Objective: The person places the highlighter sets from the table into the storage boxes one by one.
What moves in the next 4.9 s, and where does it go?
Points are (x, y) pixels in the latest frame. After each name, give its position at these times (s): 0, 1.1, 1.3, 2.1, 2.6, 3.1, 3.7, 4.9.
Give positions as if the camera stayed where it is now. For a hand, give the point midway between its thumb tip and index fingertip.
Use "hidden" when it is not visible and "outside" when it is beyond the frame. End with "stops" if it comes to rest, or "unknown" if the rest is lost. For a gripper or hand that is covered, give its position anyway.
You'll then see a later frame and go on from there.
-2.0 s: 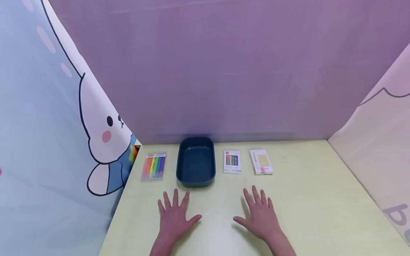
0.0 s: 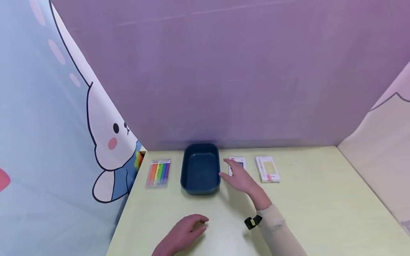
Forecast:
left hand: (207, 225) (201, 217) (198, 214) (181, 202) (169, 206) (160, 191) (153, 178) (157, 169)
right hand: (221, 166) (216, 161) stops

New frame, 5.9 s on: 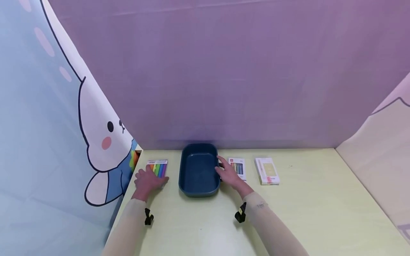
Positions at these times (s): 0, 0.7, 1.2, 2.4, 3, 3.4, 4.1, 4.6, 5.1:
clear pack of rainbow highlighters: (156, 174) (155, 174) (155, 174) (161, 179) (164, 177) (168, 176) (175, 170) (182, 167) (186, 167)
left hand: (156, 173) (154, 175) (153, 174) (159, 178) (163, 176) (166, 173) (174, 167) (181, 163) (186, 163)

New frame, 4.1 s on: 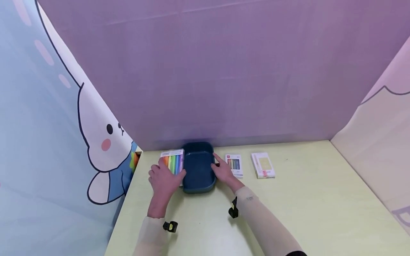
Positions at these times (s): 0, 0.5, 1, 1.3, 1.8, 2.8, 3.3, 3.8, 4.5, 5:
clear pack of rainbow highlighters: (172, 167) (179, 164) (183, 164) (185, 163) (190, 164) (194, 163) (198, 170) stops
left hand: (171, 164) (178, 161) (182, 160) (185, 160) (189, 161) (193, 159) (187, 160) (178, 163) (176, 167) (177, 168)

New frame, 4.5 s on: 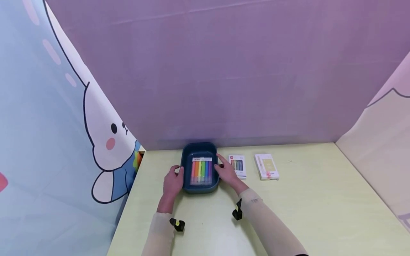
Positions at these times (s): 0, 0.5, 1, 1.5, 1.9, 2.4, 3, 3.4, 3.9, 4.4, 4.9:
right hand: (215, 159) (215, 159) (215, 159) (215, 158) (215, 159) (215, 159) (223, 163) (228, 163) (233, 162) (234, 164) (234, 167)

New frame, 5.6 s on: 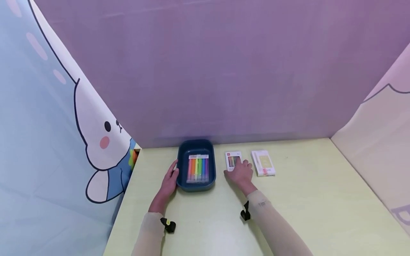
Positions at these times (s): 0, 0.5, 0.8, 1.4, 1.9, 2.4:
white highlighter box with red logo: (234, 163) (234, 163) (234, 163) (233, 160) (231, 157) (230, 155)
right hand: (231, 166) (230, 165) (230, 165) (229, 162) (228, 160) (226, 158)

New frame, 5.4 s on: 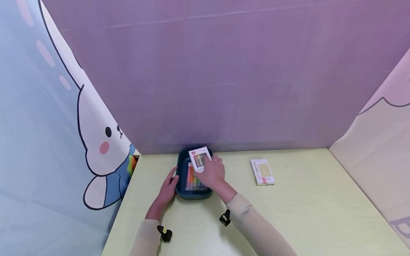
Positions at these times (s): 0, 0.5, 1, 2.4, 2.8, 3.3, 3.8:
white highlighter box with red logo: (201, 161) (196, 163) (193, 164) (193, 178) stops
right hand: (198, 164) (192, 166) (190, 167) (193, 172) (200, 169) (207, 167) (216, 164)

